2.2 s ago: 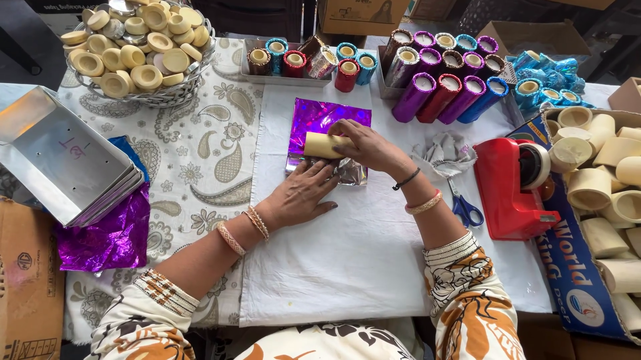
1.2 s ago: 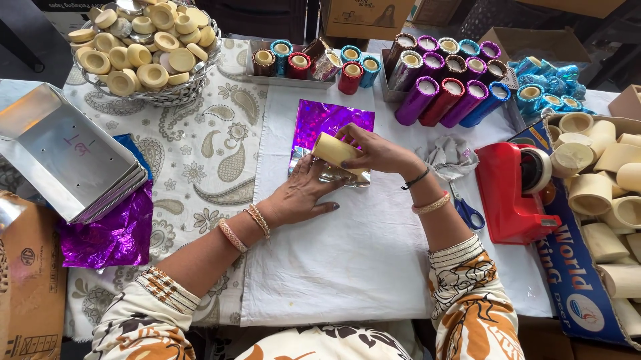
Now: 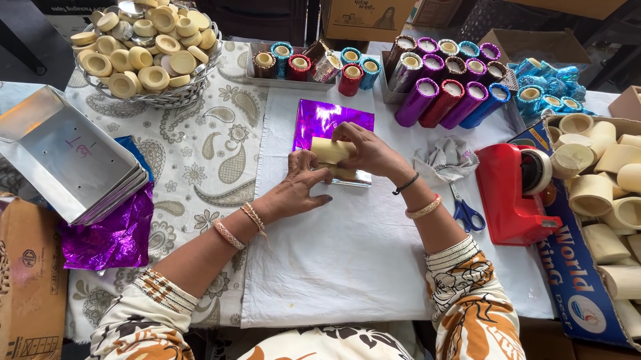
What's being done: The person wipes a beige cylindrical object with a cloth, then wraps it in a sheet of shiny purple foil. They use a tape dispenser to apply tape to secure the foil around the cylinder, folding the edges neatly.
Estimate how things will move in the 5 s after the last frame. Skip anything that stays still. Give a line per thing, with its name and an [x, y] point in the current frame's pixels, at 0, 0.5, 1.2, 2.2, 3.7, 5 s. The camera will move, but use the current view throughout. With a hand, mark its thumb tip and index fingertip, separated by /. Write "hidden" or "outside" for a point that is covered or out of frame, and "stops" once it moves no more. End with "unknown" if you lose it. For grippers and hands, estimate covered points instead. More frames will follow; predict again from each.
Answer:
beige cylinder: [334, 151] [333, 150] [336, 147] [341, 143] [334, 141] [346, 141]
left hand: [328, 202]/[327, 184] [316, 178]/[319, 168] [323, 150]/[316, 144] [324, 152]/[321, 141] [313, 141]/[306, 140] [332, 147]/[339, 142]
right hand: [339, 166]/[335, 140] [337, 167]/[337, 142] [334, 160]/[336, 141] [351, 154]/[347, 139] [355, 151]/[349, 138] [357, 147]/[351, 139]

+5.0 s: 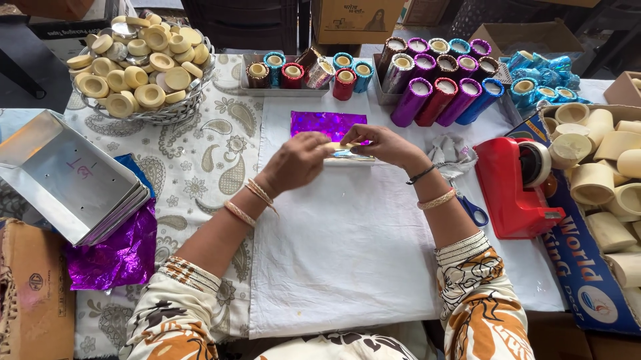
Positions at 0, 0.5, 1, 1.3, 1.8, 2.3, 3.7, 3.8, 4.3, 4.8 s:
left hand: [325, 154]/[331, 149] [330, 158]/[335, 148] [314, 140]/[317, 136] [323, 158]/[322, 154] [331, 167]/[334, 147] stops
right hand: [350, 152]/[344, 144] [349, 147]/[342, 143] [349, 145]/[341, 141] [349, 145]/[341, 140] [351, 145]/[342, 139] [361, 147]/[357, 133] [554, 205]/[558, 204] [548, 201]/[554, 201] [537, 202]/[544, 200] [551, 206]/[549, 204]

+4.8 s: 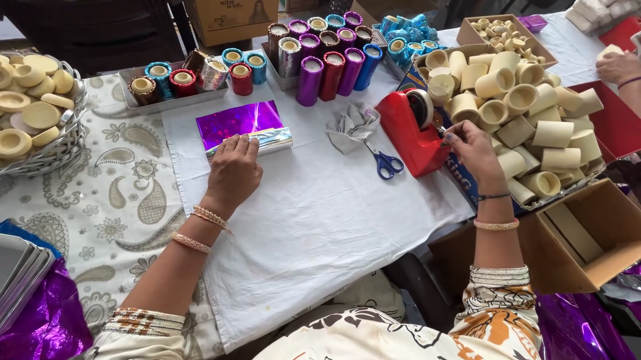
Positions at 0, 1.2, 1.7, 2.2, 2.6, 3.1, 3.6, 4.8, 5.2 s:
strip of clear tape: [441, 130] hidden hidden [261, 132] [260, 131] [265, 132] hidden [258, 131] [258, 131]
right hand: [446, 136]/[445, 135] [366, 150]/[363, 136] [281, 125]/[280, 123] [265, 130]/[265, 127] [262, 135]/[260, 127] [269, 135]/[272, 124] [274, 114]/[271, 111] [263, 125]/[268, 126] [262, 126]/[265, 127]

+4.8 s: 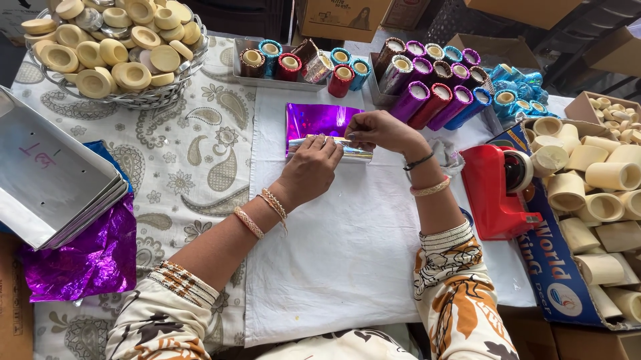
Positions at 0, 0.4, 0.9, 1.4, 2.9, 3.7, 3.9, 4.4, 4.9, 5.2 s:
left hand: [328, 165]/[335, 144] [329, 165]/[336, 144] [329, 163]/[336, 142] [328, 160]/[337, 143] [314, 139]/[317, 133] stops
right hand: [348, 135]/[351, 137] [346, 136]/[348, 137] [345, 137]/[342, 129] [364, 128]/[353, 122] [342, 156]/[338, 137] [523, 186]/[522, 180] [542, 205]/[542, 202] [528, 209]/[533, 207] [531, 213]/[531, 211] [528, 223]/[546, 224]

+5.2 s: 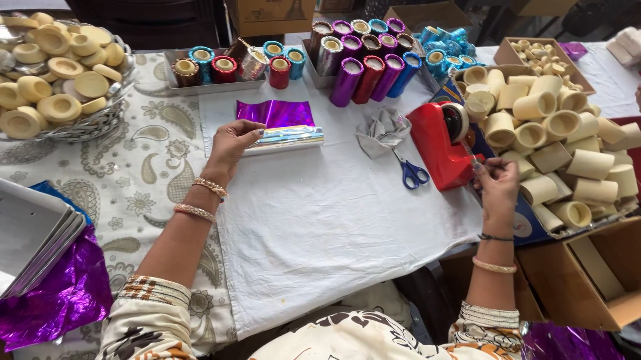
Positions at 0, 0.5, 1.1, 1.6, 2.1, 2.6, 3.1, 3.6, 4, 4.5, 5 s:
shiny purple foil sheet: [278, 125] [281, 124] [271, 124] [267, 127] [266, 128] [271, 130] [273, 128] [282, 125] [277, 124] [278, 120] [285, 128]
strip of clear tape: [471, 154] [387, 144] [272, 130] [264, 127] [263, 126] [266, 125] [269, 127] hidden hidden hidden hidden
left hand: [261, 133]/[263, 125] [264, 130]/[266, 125] [261, 132]/[264, 126] [262, 132]/[264, 127] [262, 129]/[259, 120] [257, 130]/[266, 127] [259, 130]/[261, 128] [256, 131]/[259, 127] [260, 128]/[242, 103] [239, 106]/[239, 103] [282, 166]/[262, 104]
right hand: [476, 164]/[492, 160] [462, 181]/[463, 179] [280, 132]/[281, 130] [264, 129]/[268, 129] [268, 130]/[268, 124] [272, 133]/[273, 123] [274, 133]/[275, 122] [297, 105]/[299, 101] [294, 119]/[293, 100] [306, 108]/[309, 102] [308, 109]/[309, 105]

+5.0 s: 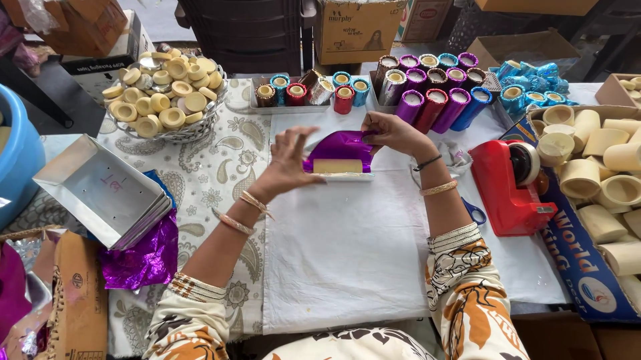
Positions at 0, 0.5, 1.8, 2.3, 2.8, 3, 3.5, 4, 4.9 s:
shiny purple foil sheet: [339, 153] [337, 149] [340, 161] [340, 151] [334, 149] [332, 148] [330, 145] [328, 139] [325, 138]
left hand: [328, 188]/[319, 129] [337, 169]/[302, 111] [325, 161]/[320, 153] [322, 152]/[315, 151] [320, 152]/[319, 149] [314, 157]/[317, 155] [310, 162]/[315, 160] [304, 148]/[311, 144] [303, 151]/[308, 149]
right hand: [363, 138]/[364, 134] [364, 143]/[358, 139] [366, 178]/[357, 174] [355, 165]/[339, 135] [348, 152]/[343, 149] [348, 151]/[344, 149] [347, 148]/[348, 144] [347, 141]/[345, 139] [348, 147]/[342, 145]

